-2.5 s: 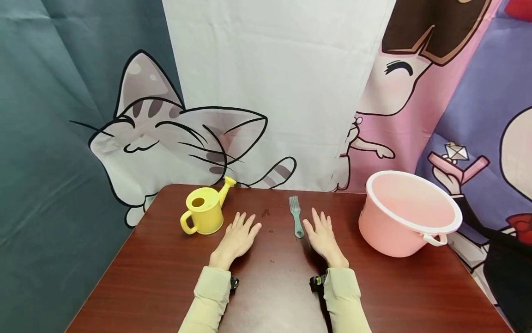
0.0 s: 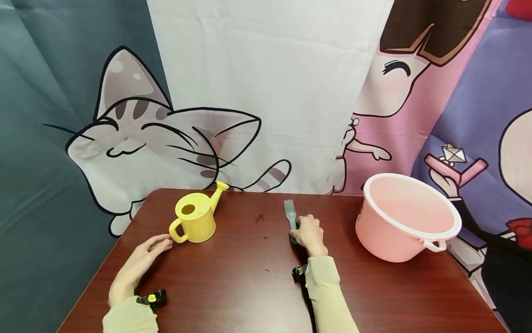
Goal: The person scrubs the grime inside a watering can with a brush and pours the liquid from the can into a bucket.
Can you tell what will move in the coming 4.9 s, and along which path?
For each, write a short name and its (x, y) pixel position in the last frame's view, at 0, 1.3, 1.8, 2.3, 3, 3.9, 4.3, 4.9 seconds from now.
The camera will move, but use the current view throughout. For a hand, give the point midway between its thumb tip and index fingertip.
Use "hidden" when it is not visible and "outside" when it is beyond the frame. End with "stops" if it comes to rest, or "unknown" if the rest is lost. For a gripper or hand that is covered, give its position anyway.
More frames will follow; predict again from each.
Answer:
yellow watering can: (196, 218) (197, 220) (201, 221) (208, 216) (226, 211) (235, 209) (237, 210) (241, 212)
teal scrub brush: (292, 220) (300, 221) (301, 219) (306, 206) (283, 199) (264, 209) (266, 211) (261, 212)
left hand: (167, 240) (184, 237) (190, 235) (193, 230) (218, 227) (233, 230) (237, 233) (244, 236)
right hand: (293, 228) (306, 235) (307, 229) (316, 213) (296, 204) (277, 212) (277, 214) (271, 214)

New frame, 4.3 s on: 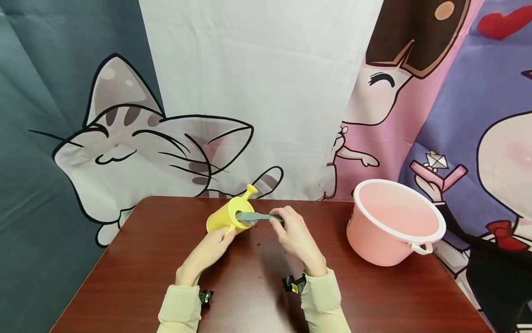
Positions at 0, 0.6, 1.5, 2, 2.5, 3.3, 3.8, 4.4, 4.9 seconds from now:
yellow watering can: (230, 216) (234, 218) (238, 221) stops
teal scrub brush: (259, 216) (254, 218) (255, 223) (258, 225) (259, 227) stops
left hand: (230, 239) (237, 242) (246, 246) stops
right hand: (270, 219) (264, 220) (257, 225) (258, 229) (262, 230) stops

